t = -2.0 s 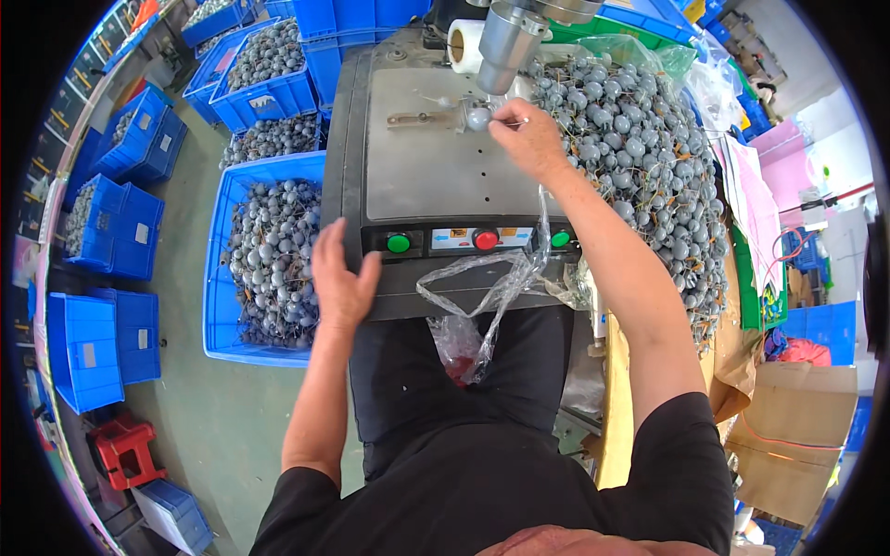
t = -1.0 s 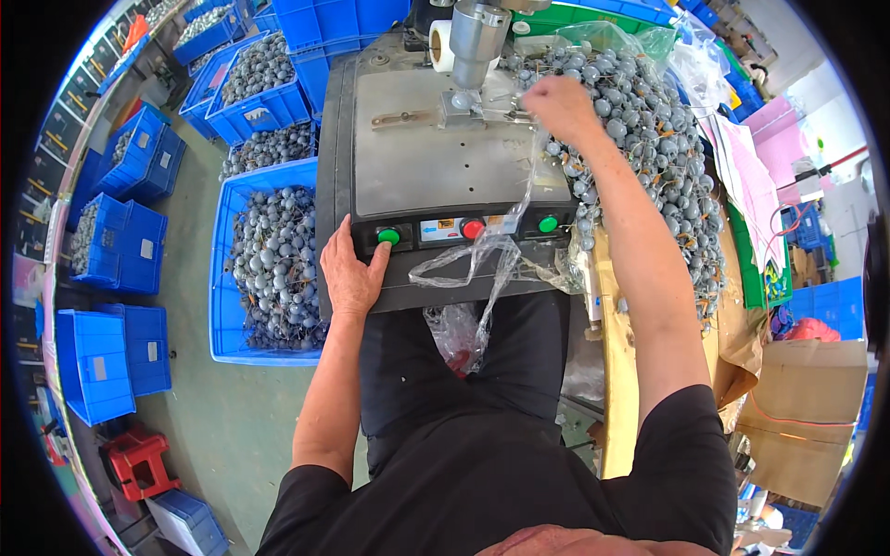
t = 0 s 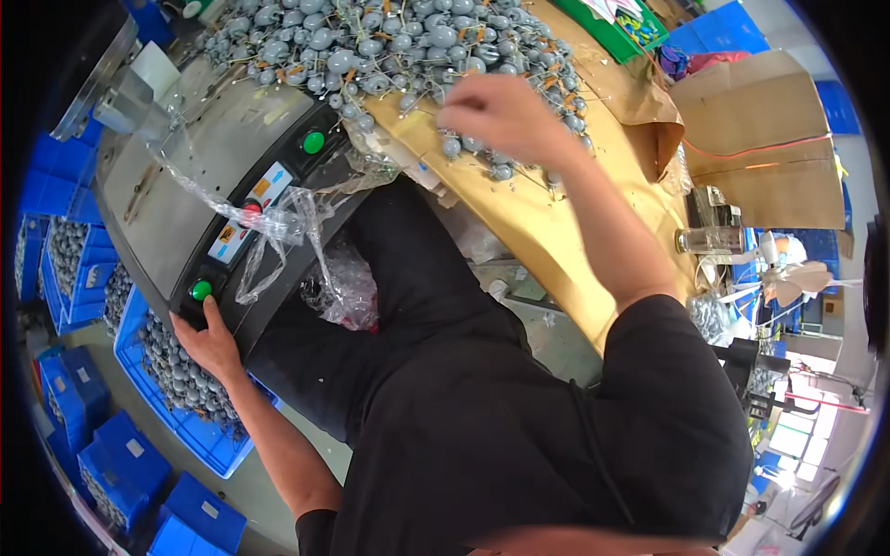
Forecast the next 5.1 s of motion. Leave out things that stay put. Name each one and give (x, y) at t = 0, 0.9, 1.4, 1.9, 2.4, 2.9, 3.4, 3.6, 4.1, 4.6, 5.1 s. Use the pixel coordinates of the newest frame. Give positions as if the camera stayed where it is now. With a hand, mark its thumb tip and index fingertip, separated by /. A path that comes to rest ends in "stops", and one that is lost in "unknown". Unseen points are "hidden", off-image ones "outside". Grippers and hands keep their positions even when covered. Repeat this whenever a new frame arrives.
clear plastic film strip: (229, 211) (229, 211) (229, 211) (250, 169) (300, 105) stops
gray plastic ball with wire: (159, 132) (159, 132) (159, 132) (159, 132) (159, 132) (160, 130) (131, 336) hidden hidden hidden hidden
tangled bunch of gray balls: (466, 139) (592, 53) hidden hidden hidden hidden hidden hidden hidden hidden hidden
gray plastic ball with wire: hidden hidden hidden (539, 29) outside outside outside outside (242, 61) (164, 127) (163, 129)
left hand: (205, 297)/(175, 297) (202, 295)/(174, 298) (194, 297)/(166, 300) (215, 149)/(209, 162) (249, 71)/(241, 89) (184, 122)/(153, 135) (140, 311)/(123, 330) (165, 375)/(150, 395) (214, 289)/(169, 296) stops
right hand: (441, 124)/(452, 117) outside/(637, 2) (577, 78)/(591, 68) (528, 33)/(531, 19) outside outside outside outside (317, 29)/(324, 18) (187, 115)/(191, 105) (207, 100)/(206, 83)

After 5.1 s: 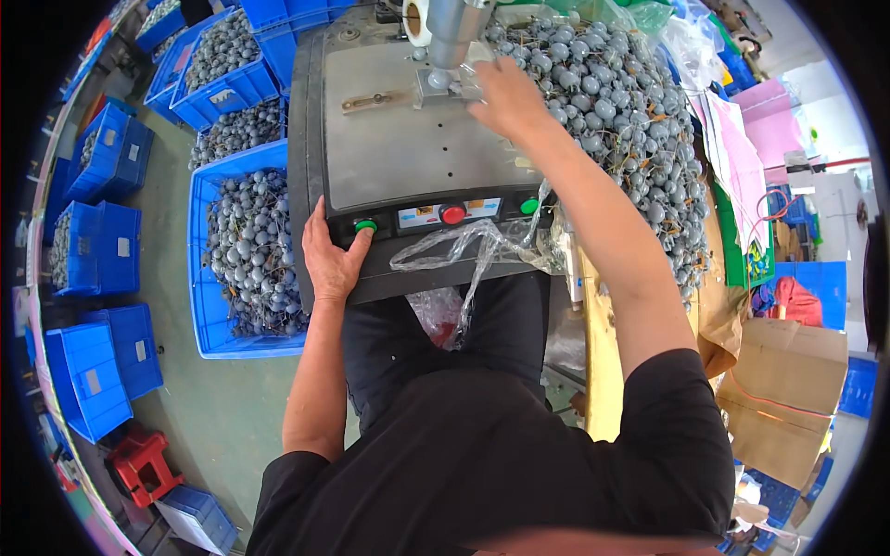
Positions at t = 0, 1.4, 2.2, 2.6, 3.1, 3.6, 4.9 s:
clear plastic film strip: (537, 206) (441, 228) (460, 173) (508, 191) (554, 220) stops
gray plastic ball with wire: hidden hidden hidden hidden (657, 217) (758, 203) (464, 103)
left hand: (366, 227)/(320, 197) (359, 229)/(313, 201) (356, 229)/(315, 200) (350, 221)/(318, 194) (342, 190)/(309, 160) (439, 93)/(405, 64) (353, 225)/(307, 194)
right hand: (476, 92)/(483, 76) (456, 286)/(459, 273) (450, 195)/(470, 191) (511, 117)/(512, 134) (642, 218)/(653, 202) (764, 201)/(752, 196) (489, 115)/(494, 103)

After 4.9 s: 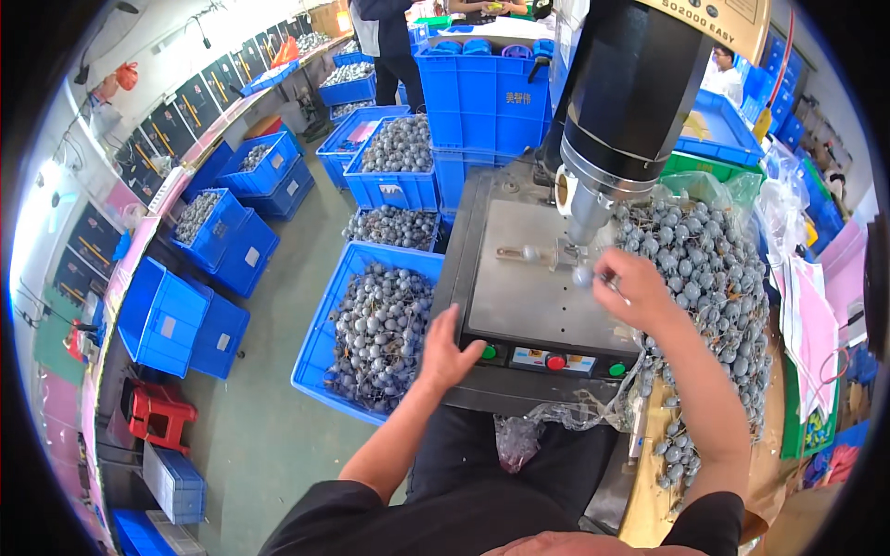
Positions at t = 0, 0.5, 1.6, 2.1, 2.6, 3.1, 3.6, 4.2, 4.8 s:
clear plastic film strip: (626, 382) (626, 382) (562, 342) (561, 352) (561, 352) (561, 352) (628, 348) stops
gray plastic ball with wire: (583, 275) (571, 248) (571, 251) (571, 251) (571, 251) (571, 251) (571, 251) (575, 255) (412, 298)
gray plastic ball with wire: hidden hidden hidden hidden (738, 411) (791, 390) (782, 408) (707, 433) (648, 427)
left hand: (475, 343)/(448, 305) (489, 345)/(460, 306) (484, 337)/(456, 301) (476, 343)/(450, 301) (474, 339)/(451, 298) (476, 295)/(462, 265) (632, 275)/(624, 276) (580, 265)/(559, 239) (427, 306)/(404, 284)
right hand: (599, 286)/(605, 277) (582, 257)/(586, 253) (557, 299)/(561, 296) (596, 346)/(592, 358) (736, 413)/(746, 405) (784, 386)/(789, 386) (798, 395)/(784, 384) (717, 437)/(726, 424) (666, 424)/(674, 414)

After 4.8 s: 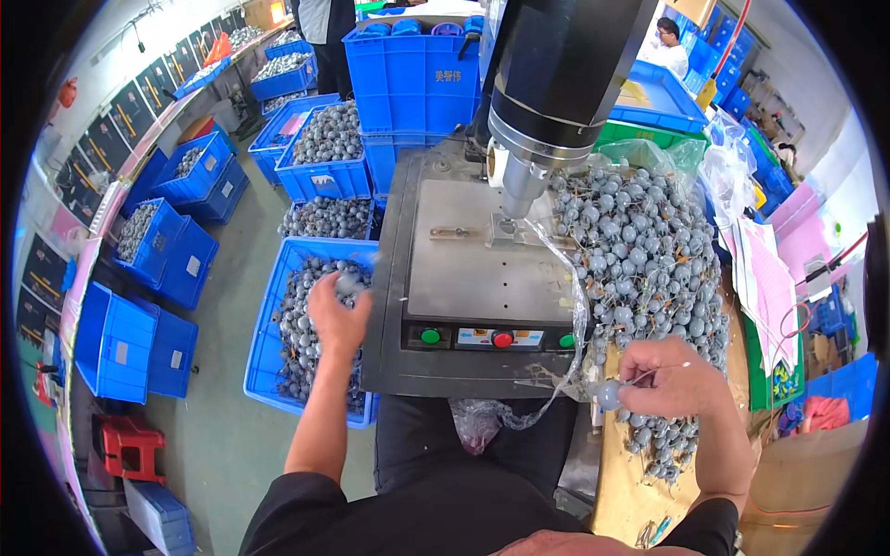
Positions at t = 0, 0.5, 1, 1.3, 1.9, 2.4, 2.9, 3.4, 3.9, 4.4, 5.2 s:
clear plastic film strip: (578, 306) (578, 306) (578, 306) (569, 318) (458, 289) (458, 289) (458, 289) (570, 310) (575, 300) stops
gray plastic ball with wire: (608, 395) (496, 235) (504, 219) (504, 219) (504, 219) (504, 219) (504, 219) (504, 219) (506, 217) (359, 282) hidden
gray plastic ball with wire: hidden hidden hidden hidden hidden (679, 387) (779, 364) (803, 340) (747, 368) (571, 361) (505, 223)
left hand: (365, 294)/(339, 274) (415, 328)/(384, 297) (426, 334)/(395, 302) (422, 332)/(393, 302) (413, 326)/(400, 304) (414, 324)/(401, 299) (466, 266)/(447, 250) (590, 254)/(575, 249) (516, 229)/(490, 205) (369, 290)/(343, 269) (428, 336)/(396, 299)
right hand: (626, 390)/(633, 379) (513, 249)/(518, 242) (527, 231)/(535, 226) (550, 243)/(554, 247) (542, 331)/(546, 335) (671, 389)/(685, 376) (778, 352)/(775, 349) (815, 328)/(805, 321) (750, 355)/(735, 349) (585, 357)/(588, 345) (534, 229)/(541, 220)

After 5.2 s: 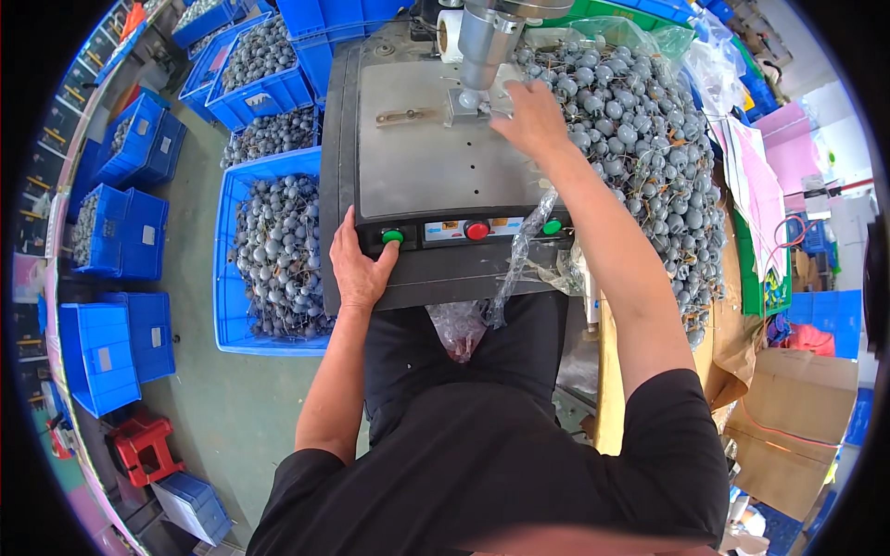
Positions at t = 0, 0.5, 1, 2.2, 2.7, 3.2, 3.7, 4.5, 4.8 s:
clear plastic film strip: (535, 220) (483, 246) (425, 188) (441, 201) (569, 254) stops
gray plastic ball with wire: (470, 99) (470, 99) (470, 99) (470, 99) (470, 99) (441, 85) (407, 79) hidden hidden
gray plastic ball with wire: hidden hidden hidden (765, 341) (713, 346) (705, 417) (695, 457) (672, 438) (645, 438)
left hand: (393, 242)/(351, 207) (390, 240)/(349, 208) (380, 234)/(346, 205) (441, 135)/(435, 135) (540, 158)/(510, 156) (456, 91)/(425, 71) (429, 89)/(393, 68) (253, 201)/(233, 205) (291, 192)/(274, 183)
right hand: (504, 108)/(512, 98) (455, 179)/(463, 177) (523, 202)/(521, 211) (774, 321)/(764, 315) (723, 335)/(711, 326) (698, 407)/(699, 390) (693, 452)/(695, 436) (671, 444)/(670, 425) (650, 444)/(647, 424)

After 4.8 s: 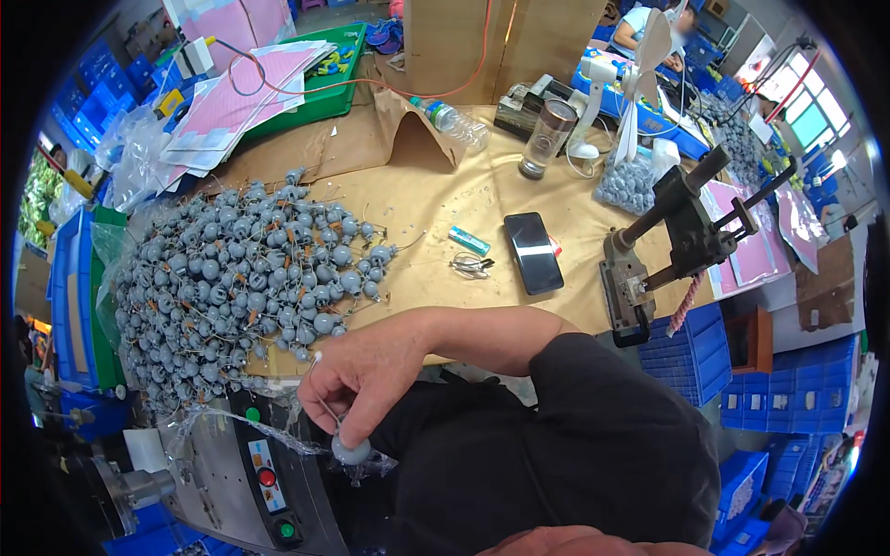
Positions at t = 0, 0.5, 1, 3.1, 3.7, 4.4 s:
clear plastic film strip: (264, 428) (264, 428) (264, 428) (264, 428) (269, 469) (263, 487)
gray plastic ball with wire: (352, 446) (340, 470) (215, 526) (188, 456) (188, 477) (188, 477)
left hand: outside (291, 548)/(282, 553) (297, 524)/(285, 545) stops
right hand: (354, 447)/(345, 431) (344, 469)/(333, 453) (218, 520)/(211, 514) (190, 454)/(184, 443) (217, 490)/(217, 484) (256, 433)/(257, 422)

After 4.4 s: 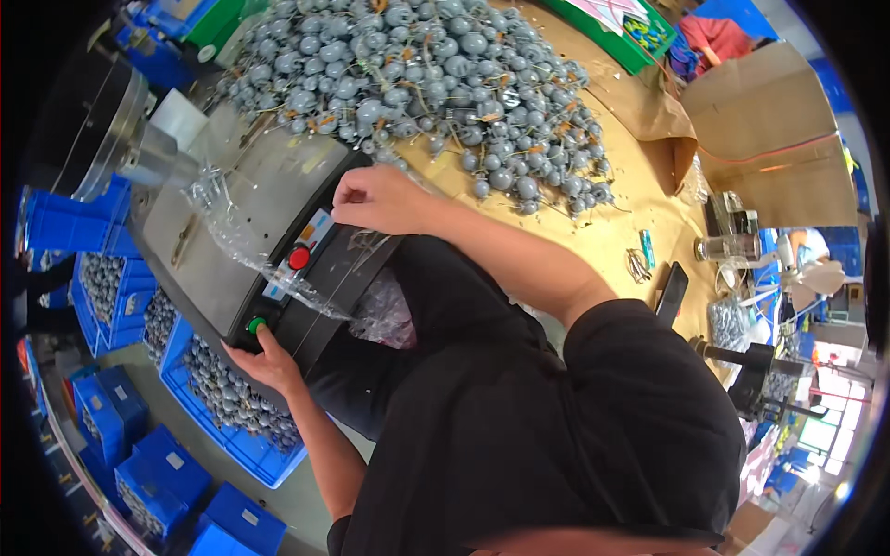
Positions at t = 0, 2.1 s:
clear plastic film strip: (257, 260) (331, 188)
left hand: (258, 325)/(225, 332) (256, 88)/(255, 81)
right hand: (342, 205)/(349, 197) outside

